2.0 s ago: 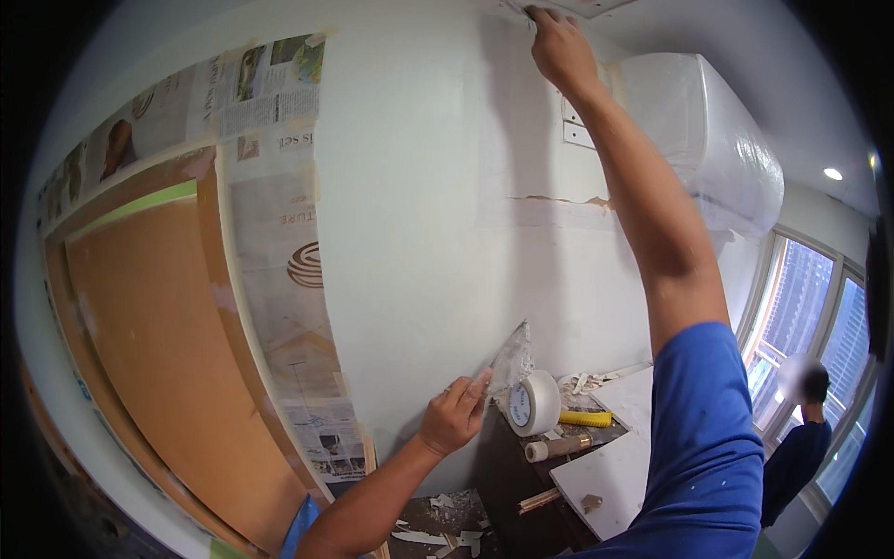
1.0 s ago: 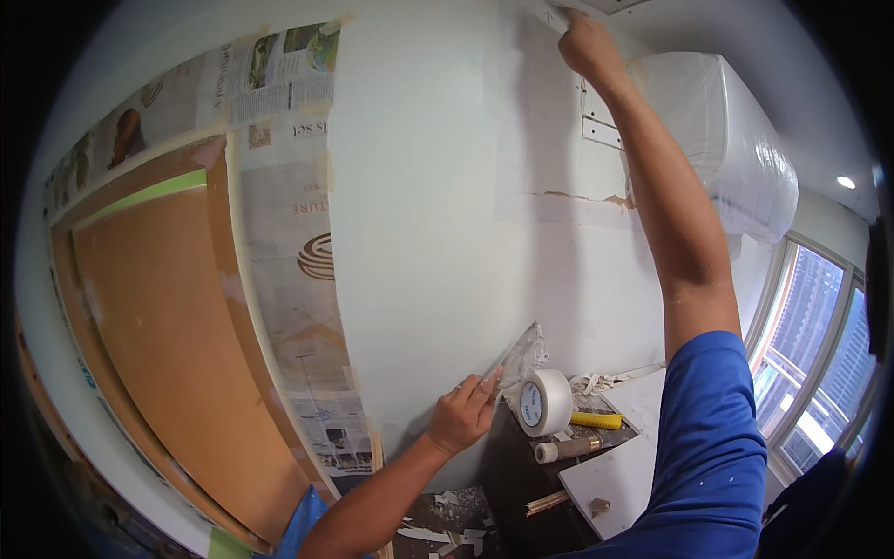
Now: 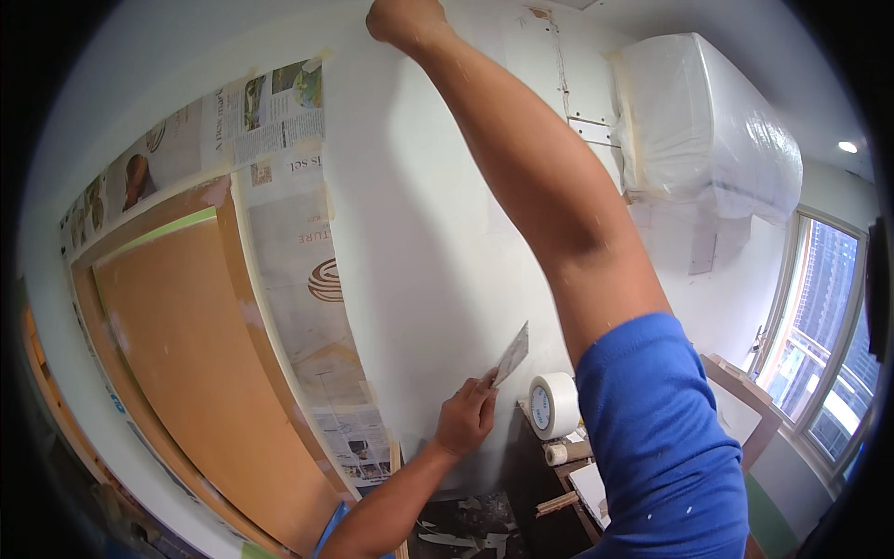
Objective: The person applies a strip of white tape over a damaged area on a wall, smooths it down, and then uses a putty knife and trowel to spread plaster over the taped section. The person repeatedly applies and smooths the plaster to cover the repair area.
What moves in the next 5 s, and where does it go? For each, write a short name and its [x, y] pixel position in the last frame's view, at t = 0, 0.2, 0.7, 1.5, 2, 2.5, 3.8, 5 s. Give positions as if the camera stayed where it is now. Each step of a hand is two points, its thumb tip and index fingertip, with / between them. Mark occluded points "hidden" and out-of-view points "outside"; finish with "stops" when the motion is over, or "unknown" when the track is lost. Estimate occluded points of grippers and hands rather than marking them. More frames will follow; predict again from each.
wide putty knife with handle: [508, 358] [486, 348] [507, 350] [446, 344] [464, 341] [426, 338] [473, 354] [472, 356]
flat rectangular metal scraper: [468, 37] [452, 42] [572, 322] [574, 73] [529, 289] [547, 282] hidden hidden
left hand: [494, 394]/[497, 369] [478, 383]/[477, 378] [483, 378]/[500, 368] [461, 374]/[466, 367] [460, 370]/[472, 371] [444, 369]/[455, 367] [473, 384]/[469, 377] [471, 385]/[467, 379]
right hand: [387, 10]/[394, 13] [457, 58]/[460, 57] [574, 338]/[541, 314] [583, 79]/[582, 79] [571, 292]/[526, 297] [576, 266]/[560, 264] [417, 5]/[424, 4] [424, 7]/[430, 6]

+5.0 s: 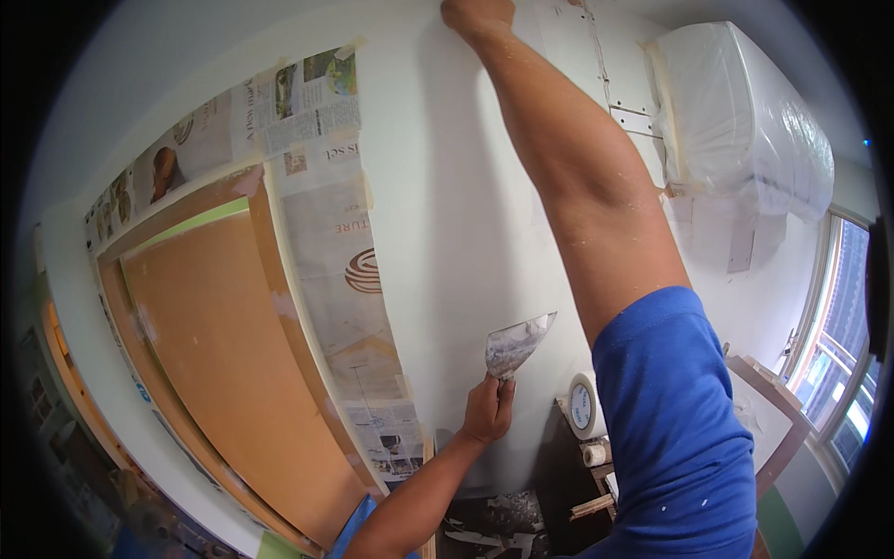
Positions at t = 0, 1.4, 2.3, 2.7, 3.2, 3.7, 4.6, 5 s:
wide putty knife with handle: [511, 351] [499, 342] [608, 424] [585, 430] [627, 435] [598, 461] [611, 419] [529, 357]
flat rectangular metal scraper: hidden [658, 223] [683, 427] [760, 406] [703, 411] [744, 419] [684, 419] [680, 163]
left hand: [509, 381]/[506, 374] [494, 371]/[498, 373] [576, 475]/[586, 446] [563, 483]/[572, 455] [606, 508]/[609, 491] [561, 505]/[572, 475] [576, 448]/[589, 420] [512, 388]/[511, 365]
right hand: outside [680, 247]/[676, 217] [713, 415]/[692, 405] [773, 421]/[757, 397] [716, 435]/[705, 406] [759, 427]/[735, 407] [717, 411]/[683, 413] [693, 178]/[676, 170]

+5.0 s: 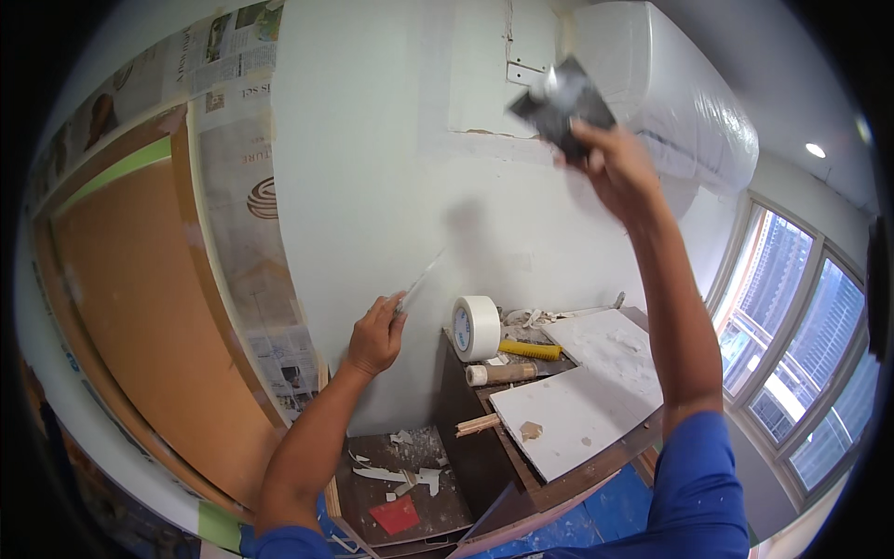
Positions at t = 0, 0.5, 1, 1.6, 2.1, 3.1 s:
wide putty knife with handle: [416, 284] [395, 284] [416, 302] [405, 297] [407, 289] [382, 280]
flat rectangular metal scraper: [563, 109] hidden hidden hidden outside [500, 94]
left hand: [401, 314]/[399, 291] [389, 318]/[385, 292] [403, 330]/[402, 305] [399, 329]/[396, 308] [398, 324]/[395, 302] [378, 308]/[379, 312]
right hand: [572, 121]/[560, 116] outside outside outside outside [522, 119]/[505, 86]

